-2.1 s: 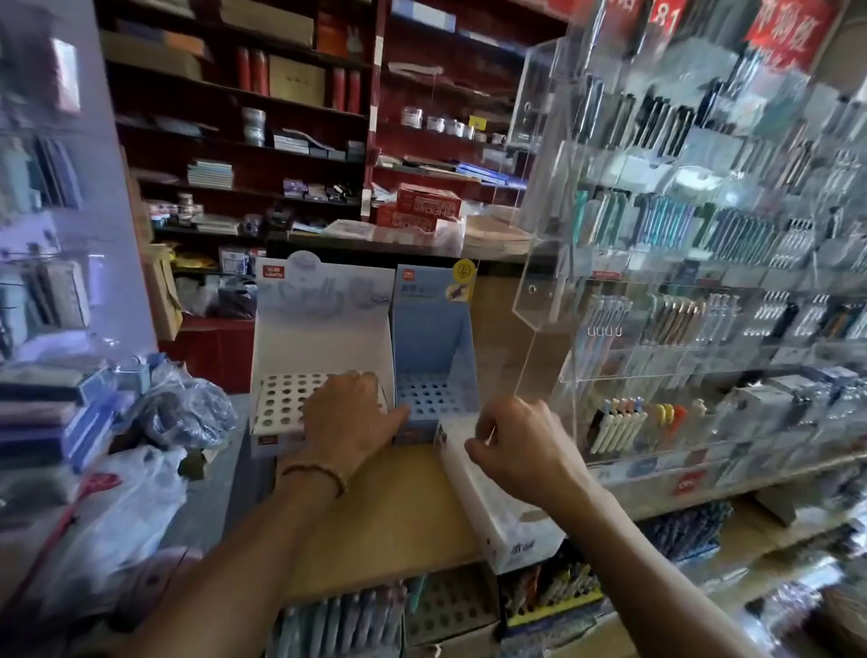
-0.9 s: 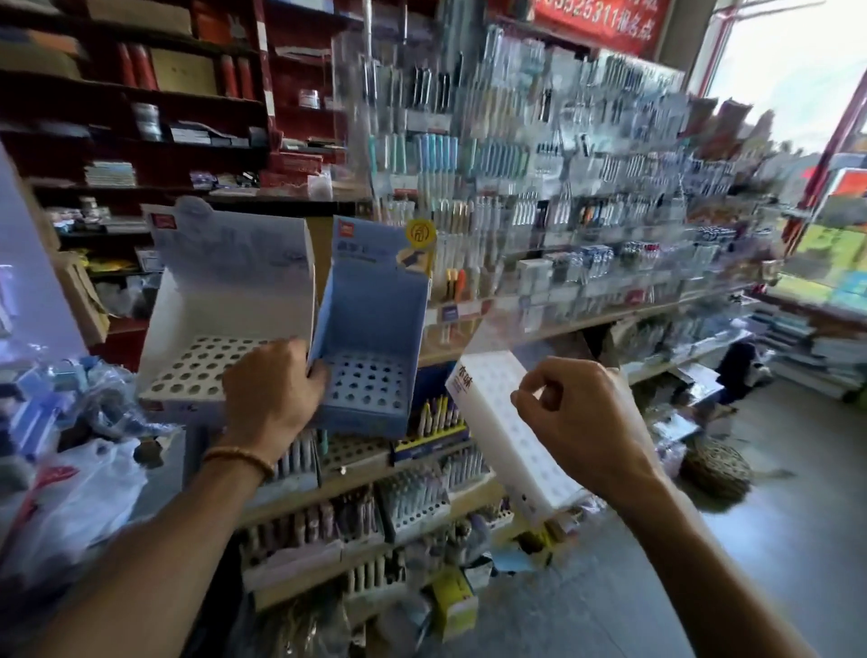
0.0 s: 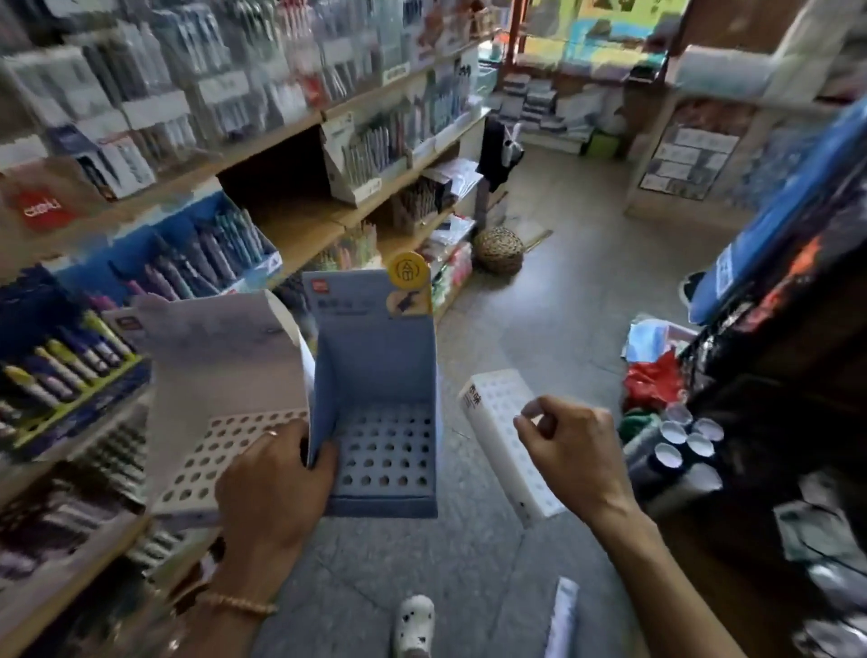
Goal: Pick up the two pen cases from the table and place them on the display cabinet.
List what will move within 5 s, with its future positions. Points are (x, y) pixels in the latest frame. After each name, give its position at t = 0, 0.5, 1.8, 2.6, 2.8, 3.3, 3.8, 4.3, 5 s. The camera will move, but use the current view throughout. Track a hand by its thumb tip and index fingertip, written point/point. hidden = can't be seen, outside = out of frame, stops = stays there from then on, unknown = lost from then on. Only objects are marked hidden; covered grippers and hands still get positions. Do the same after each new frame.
white cardboard pen display case: (224, 400) (434, 257) (591, 130) (605, 90) (604, 76) (593, 73) (559, 55) (524, 49) (474, 35)
blue cardboard pen display case: (375, 396) (522, 272) (643, 130) (644, 85) (640, 69) (620, 67) (586, 46) (546, 42) (494, 29)
translucent white plastic pen case: (512, 445) (614, 352) (694, 162) (676, 107) (672, 92) (644, 69) (609, 59) (560, 50) (513, 44)
left hand: (323, 448)/(307, 465) (478, 304)/(466, 310) (611, 158)/(608, 155) (623, 109)/(619, 111) (621, 91)/(616, 94) (606, 86)/(603, 91) (572, 72)/(573, 67) (535, 62)/(535, 60) (484, 50)/(484, 45)
right hand: (519, 422)/(522, 426) (620, 337)/(623, 341) (693, 158)/(695, 157) (677, 106)/(680, 102) (674, 90)/(676, 88) (644, 68)/(646, 67) (610, 58)/(612, 57) (560, 49)/(561, 48) (513, 42)/(513, 42)

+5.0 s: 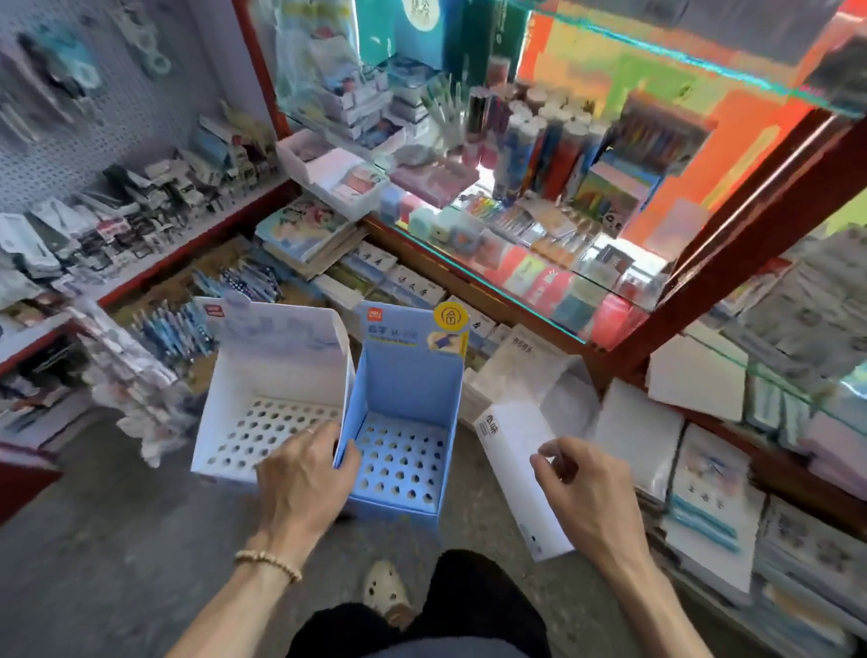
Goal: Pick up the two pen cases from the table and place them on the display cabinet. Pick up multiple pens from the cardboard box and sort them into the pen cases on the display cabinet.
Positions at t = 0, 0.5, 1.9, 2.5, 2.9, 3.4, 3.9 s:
white cardboard pen display case: (274, 393) (285, 246) (399, 279) (403, 284) (403, 284) (403, 284) hidden
blue cardboard pen display case: (404, 410) (361, 256) (428, 299) (428, 303) (428, 303) hidden hidden
translucent white plastic pen case: (531, 468) (457, 303) (458, 328) (466, 337) (466, 337) hidden hidden
large pile of assorted pens: (196, 319) (196, 319) (196, 319) (196, 319) (196, 319) (196, 319) (232, 293)
left hand: (343, 465)/(337, 468) (323, 295)/(313, 309) (418, 306)/(410, 306) (394, 305)/(393, 299) (321, 294)/(317, 291) (241, 306)/(234, 308) (208, 299)/(171, 305)
right hand: (536, 463)/(537, 466) (462, 292)/(463, 296) (456, 321)/(458, 326) (424, 297)/(430, 298) (348, 263)/(353, 259) (275, 257)/(281, 256) (265, 268)/(276, 255)

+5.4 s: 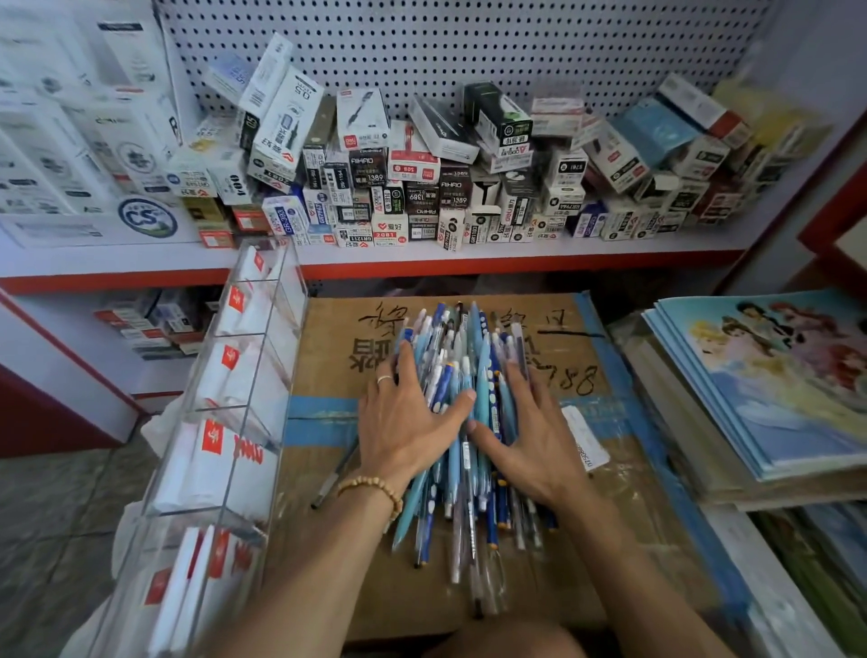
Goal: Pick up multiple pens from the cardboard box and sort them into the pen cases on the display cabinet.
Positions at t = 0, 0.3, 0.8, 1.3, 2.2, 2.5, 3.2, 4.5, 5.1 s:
large pile of assorted pens: (461, 414) (452, 414) (449, 413) (460, 430) (459, 422) (457, 425) (452, 436) (623, 512) (623, 512)
small bunch of assorted pens: hidden hidden hidden hidden hidden hidden (396, 398) (497, 344) outside
light blue pen: hidden hidden hidden hidden hidden hidden hidden (623, 301) outside
pale pink pen: hidden hidden hidden hidden hidden hidden hidden (459, 484) outside
navy pen with white dots: hidden hidden hidden hidden hidden hidden hidden (505, 453) outside
left hand: (471, 386)/(400, 332) (452, 386)/(375, 338) (435, 410)/(368, 363) (413, 401)/(348, 366) (447, 374)/(385, 337) (460, 399)/(391, 344) (421, 386)/(383, 338) (563, 263)/(547, 261) outside
right hand: (466, 418)/(509, 353) (473, 409)/(511, 343) (497, 397)/(539, 366) (438, 315)/(468, 296) (485, 398)/(523, 365) (459, 391)/(520, 353) (457, 376)/(498, 349) (717, 264)/(703, 276) outside

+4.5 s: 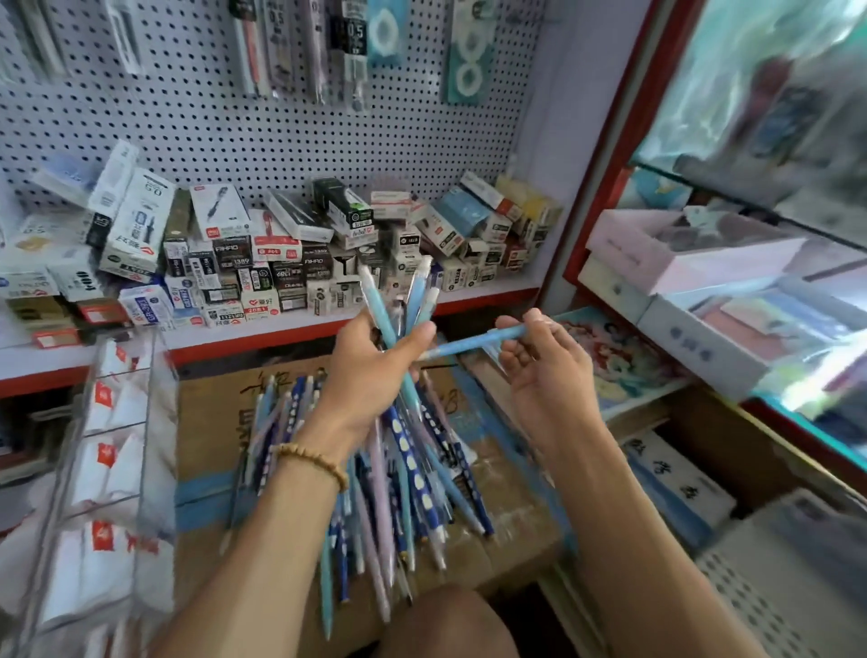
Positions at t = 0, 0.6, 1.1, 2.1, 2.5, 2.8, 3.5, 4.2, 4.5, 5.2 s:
small bunch of assorted pens: (396, 387) (651, 482) (773, 576) (732, 540) (728, 530) (709, 520) (717, 521) (706, 505) (690, 501) (739, 546)
light blue pen: (477, 342) (737, 492) outside (850, 600) (810, 577) (790, 577) (758, 585) hidden hidden (799, 604)
pale pink pen: (382, 502) (659, 625) outside (707, 637) (705, 629) (686, 614) (701, 620) (782, 618) (832, 635) outside
navy pen with white dots: (413, 468) (692, 588) outside (739, 624) (738, 611) (716, 597) (727, 603) (776, 588) (769, 565) (738, 640)
left hand: (432, 321)/(421, 321) (713, 414)/(680, 409) outside/(840, 500) (796, 505)/(776, 490) (788, 492)/(761, 470) (768, 480)/(743, 463) (771, 482)/(748, 462) (709, 454)/(672, 444) (693, 457)/(658, 449) (791, 507)/(771, 498)
right hand: (526, 311)/(519, 320) (765, 573)/(796, 565) outside outside (824, 575)/(810, 572) (802, 574)/(786, 575) (768, 592)/(767, 587) (839, 657)/(828, 631) outside outside/(864, 625)

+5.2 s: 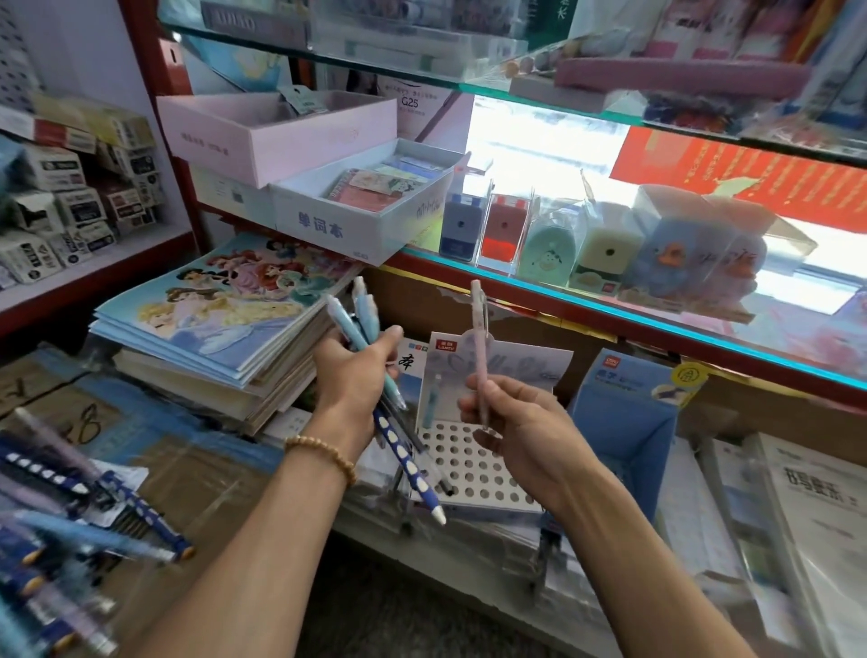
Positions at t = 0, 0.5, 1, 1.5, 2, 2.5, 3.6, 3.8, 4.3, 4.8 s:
small bunch of assorted pens: (382, 387) (419, 423) (386, 417) (371, 393) (360, 383) (355, 382) (477, 451) (493, 466) (498, 450) (481, 441)
pale pink pen: (481, 355) (517, 353) (501, 391) (474, 403) (463, 404) stops
navy pen with white dots: (408, 461) (408, 515) (393, 500) (398, 471) (405, 455) (408, 426) (581, 381) (597, 403) (611, 421) (585, 418)
left hand: (398, 330)/(386, 332) (464, 370)/(447, 360) (414, 352)/(396, 349) (385, 331)/(366, 329) (359, 324)/(332, 323) (329, 332)/(299, 342) (523, 406)/(511, 398) (542, 420)/(531, 410) (538, 399)/(519, 385) (514, 393)/(496, 382)
right hand: (481, 385)/(462, 386) (473, 372)/(465, 375) (507, 384)/(505, 384) (480, 396)/(473, 398) (467, 399)/(471, 425) (436, 440)/(449, 425) (540, 395)/(535, 391) (624, 385)/(617, 392) (626, 409)/(621, 420) (590, 405)/(594, 420)

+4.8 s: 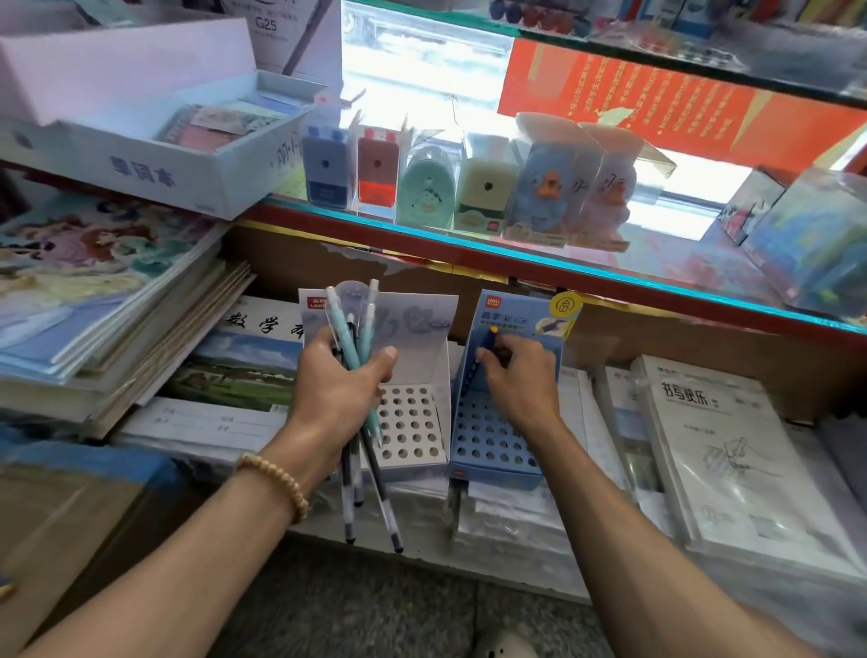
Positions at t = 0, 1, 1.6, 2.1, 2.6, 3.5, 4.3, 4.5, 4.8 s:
small bunch of assorted pens: (360, 400) (357, 424) (346, 458) (285, 465) (213, 425) (212, 392) (211, 368) (206, 357) (308, 370)
light blue pen: hidden (379, 345) (411, 365) (373, 364) (356, 353) (334, 365) (299, 362) (299, 362) hidden
black gel pen with clear cap: hidden (367, 509) (327, 556) (285, 550) (244, 504) (257, 463) (261, 392) (297, 389) (459, 306)
left hand: (390, 343)/(372, 335) (402, 366)/(387, 356) (412, 399)/(412, 389) (345, 391)/(355, 390) (251, 352)/(243, 361) (220, 318)/(214, 332) (177, 315)/(161, 316) (171, 312)/(150, 312) (336, 303)/(331, 305)
right hand: (480, 346)/(485, 360) (480, 353)/(486, 353) (418, 340)/(412, 346) (396, 320)/(400, 326) (363, 333)/(364, 330) (337, 356)/(331, 362) (284, 409)/(275, 417) (345, 406)/(337, 418) (438, 353)/(430, 367)

